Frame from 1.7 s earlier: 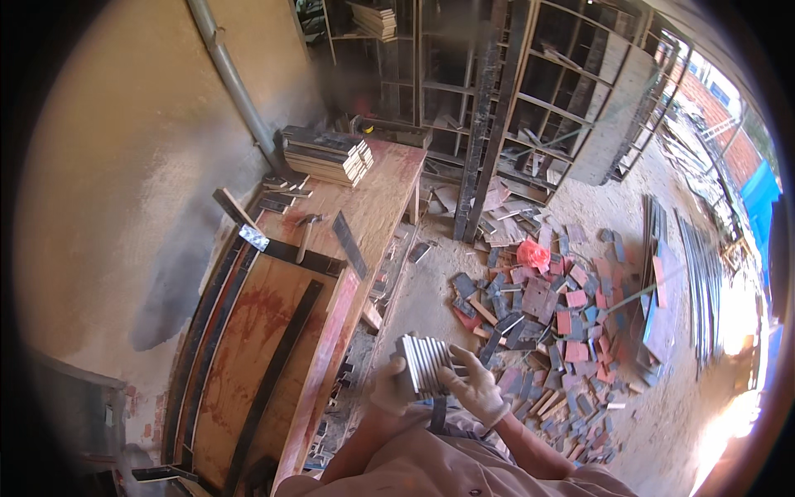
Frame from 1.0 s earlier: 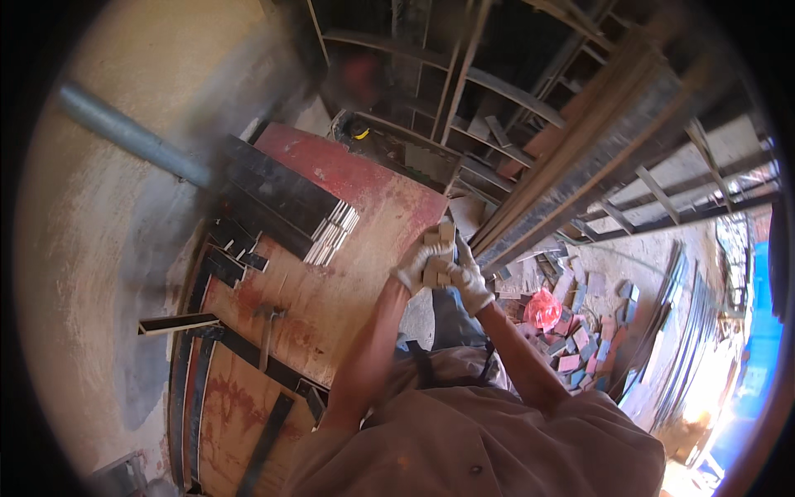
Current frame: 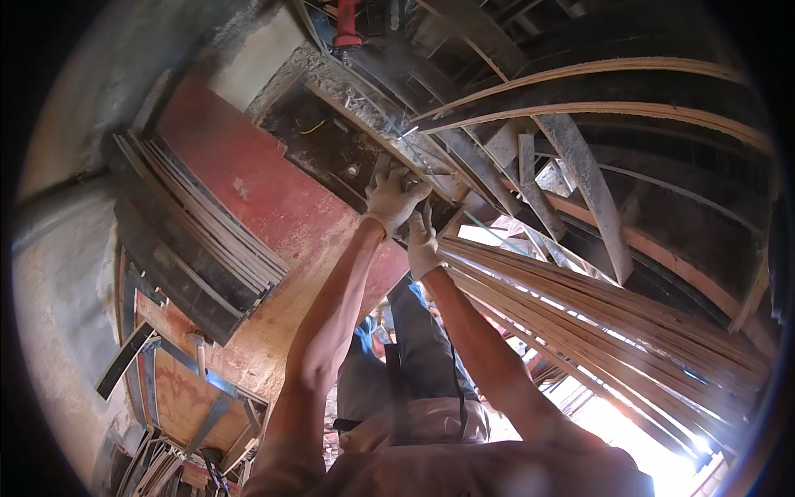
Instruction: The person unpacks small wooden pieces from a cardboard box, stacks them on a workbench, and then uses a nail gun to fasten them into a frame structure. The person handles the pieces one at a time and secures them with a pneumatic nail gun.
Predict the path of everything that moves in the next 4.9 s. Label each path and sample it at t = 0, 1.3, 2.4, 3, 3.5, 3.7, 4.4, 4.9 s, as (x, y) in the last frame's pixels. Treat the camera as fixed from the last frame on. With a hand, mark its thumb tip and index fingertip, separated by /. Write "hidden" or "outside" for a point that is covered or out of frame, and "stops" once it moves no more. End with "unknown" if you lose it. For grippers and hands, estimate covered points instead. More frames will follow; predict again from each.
bundle of silver nail strips: (412, 203) (388, 206) stops
single silver nail strip: hidden hidden hidden hidden (413, 145) (413, 145) (409, 119) (397, 147)
left hand: (429, 190)/(408, 170) (339, 197)/(337, 181) (231, 138)/(223, 132) (221, 119)/(216, 109) (225, 115)/(223, 110) (223, 118)/(221, 114) (219, 118)/(219, 109) (217, 122)/(220, 111)
right hand: (408, 209)/(415, 188) (407, 229)/(420, 236) (415, 135)/(413, 135) (391, 117)/(401, 113) (405, 107)/(412, 110) (405, 106)/(411, 109) (393, 125)/(395, 127) (384, 105)/(385, 111)

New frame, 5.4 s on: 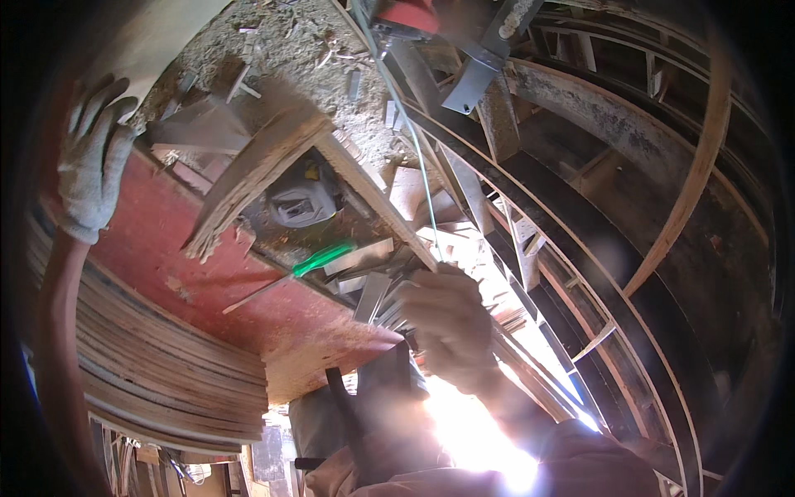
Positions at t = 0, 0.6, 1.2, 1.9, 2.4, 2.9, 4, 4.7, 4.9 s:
few silver nail strips: (393, 116) (393, 116) hidden hidden (355, 113) (484, 181) hidden hidden hidden
left hand: (120, 120)/(123, 95) (113, 104)/(116, 103) (98, 165)/(97, 126) (105, 169)/(100, 131) (122, 147)/(119, 116) unknown
right hand: (428, 300)/(415, 294) (372, 124)/(401, 121) (369, 121)/(394, 118) (360, 119)/(373, 116) (350, 105)/(353, 104) (443, 188)/(446, 188) (314, 422)/(313, 424) (209, 480)/(215, 477) (192, 481)/(194, 478)

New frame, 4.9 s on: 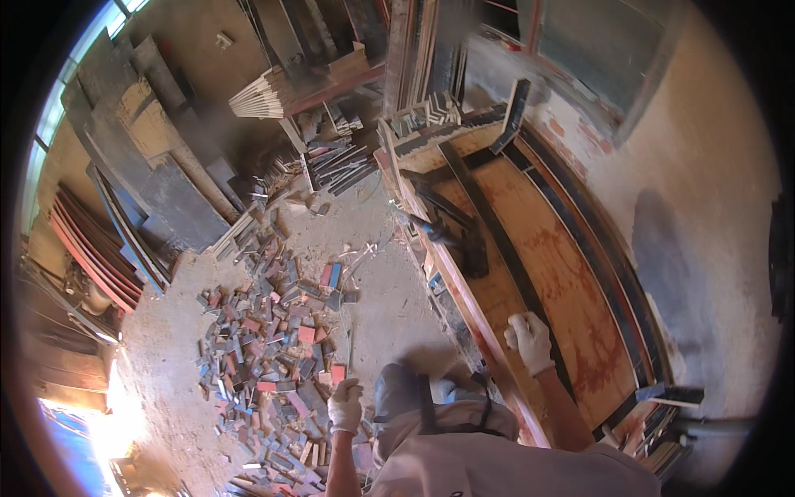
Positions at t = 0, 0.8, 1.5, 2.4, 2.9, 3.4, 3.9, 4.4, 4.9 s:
black pneumatic nail gun: (455, 234) (455, 234) (455, 234) (455, 251) (447, 260) (449, 269) (456, 259) (458, 276) (459, 269)
pair of silver nail strips: hidden (400, 128) (437, 114) (451, 221) (435, 235) (434, 237) (442, 207) (446, 231) (454, 216)
left hand: (355, 386)/(357, 381) (281, 314)/(283, 320) (328, 148)/(334, 150) (431, 187)/(424, 191) (419, 213)/(413, 217) (418, 211)/(411, 218) (450, 199)/(449, 212) (434, 226)/(429, 233) (449, 218)/(442, 207)
right hand: (517, 315)/(514, 325) (400, 139)/(412, 141) (436, 116)/(434, 122) (448, 215)/(442, 215) (429, 239)/(426, 244) (431, 235)/(428, 246) (439, 209)/(440, 217) (437, 242)/(435, 250) (487, 244)/(488, 252)

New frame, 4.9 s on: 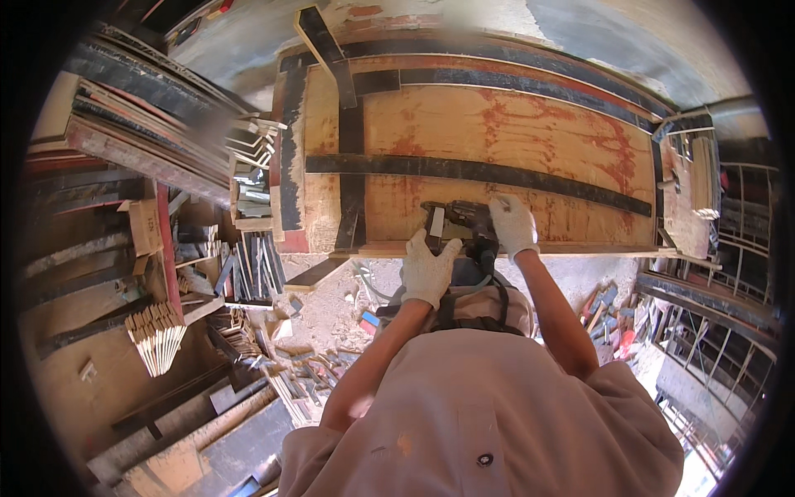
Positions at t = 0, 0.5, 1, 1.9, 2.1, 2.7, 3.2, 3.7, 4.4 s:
black pneumatic nail gun: (467, 226) (466, 218) (480, 202) (505, 108) (486, 88) (416, 178) (406, 193) (398, 195) (391, 197)
pair of silver nail strips: (437, 222) (440, 217) (452, 197) (441, 117) (427, 113) hidden hidden hidden hidden
left hand: (452, 242)/(420, 231) (441, 241)/(424, 226) (438, 236)/(420, 219) (444, 173)/(412, 154) (444, 187)/(416, 169) (293, 288)/(319, 277) stops
right hand: (488, 205)/(489, 203) (471, 217)/(470, 224) (489, 202)/(487, 208) (500, 108)/(505, 126) (475, 94)/(492, 110) (418, 198)/(428, 198) (410, 210)/(415, 210) (412, 213)/(419, 217) (405, 213)/(417, 211)

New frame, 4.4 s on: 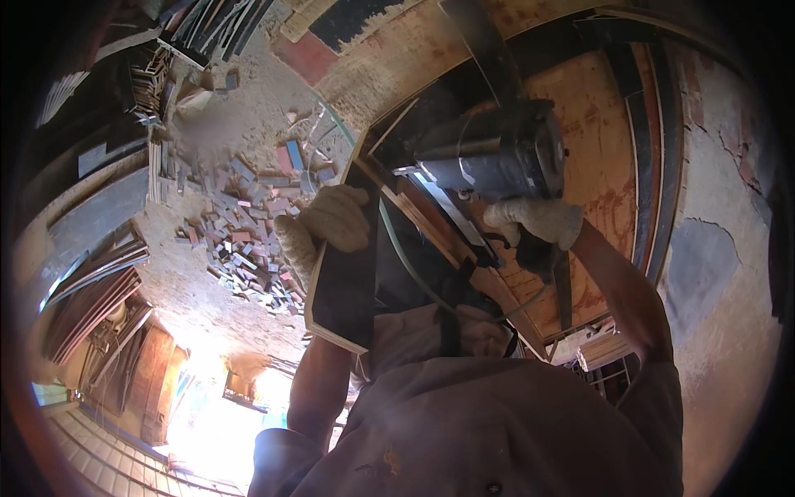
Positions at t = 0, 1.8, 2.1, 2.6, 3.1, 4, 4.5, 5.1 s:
black pneumatic nail gun: (489, 162) (501, 155) (534, 136) (512, 124) (534, 141) (493, 142) (500, 144) (506, 141)
left hand: (280, 224)/(344, 241) (282, 215)/(341, 238) (284, 235)/(345, 248) (287, 229)/(348, 249) (398, 121)/(391, 118) (380, 136)/(373, 129) stops
right hand: (490, 213)/(501, 231) (504, 191)/(511, 213) (516, 171)/(527, 193) (500, 160)/(516, 183) (516, 177)/(518, 189) (487, 178)/(480, 159) (493, 180)/(484, 168) (500, 179)/(497, 181)

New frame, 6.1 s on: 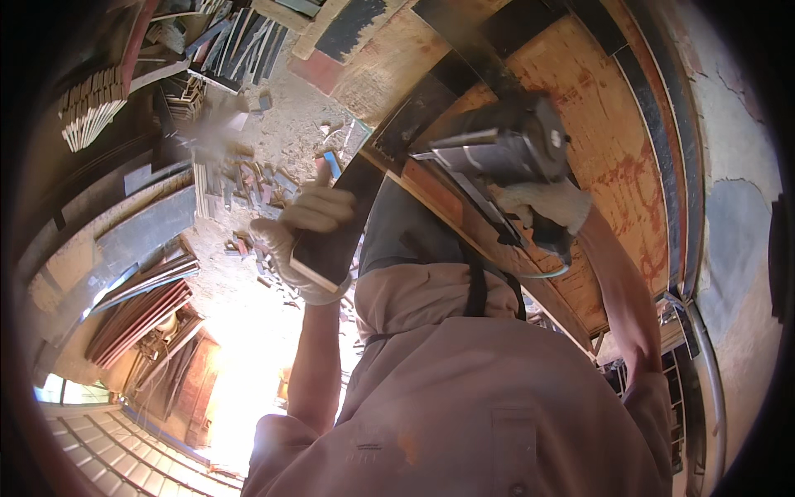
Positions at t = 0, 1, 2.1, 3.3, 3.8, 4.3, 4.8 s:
black pneumatic nail gun: (497, 152) (570, 352) (445, 384) (612, 332) stops
long black plywood strip: (499, 81) (499, 81) (499, 81) (513, 165) (479, 151) (469, 155) (495, 175)
curved dark plywood slat: hidden hidden hidden (661, 351) (661, 351) (662, 350) (660, 374)
left hand: (253, 221)/(317, 202) (320, 208)/(315, 164) (582, 303)/(588, 286) (615, 307)/(614, 298) (610, 316)/(606, 307) (608, 324)/(604, 313) (612, 330)/(613, 321)
right hand: (508, 197)/(499, 204) (530, 359)/(530, 362) (433, 384)/(443, 391) (601, 325)/(612, 328) (630, 348)/(638, 355) (631, 348)/(641, 348) (635, 379)/(638, 372)

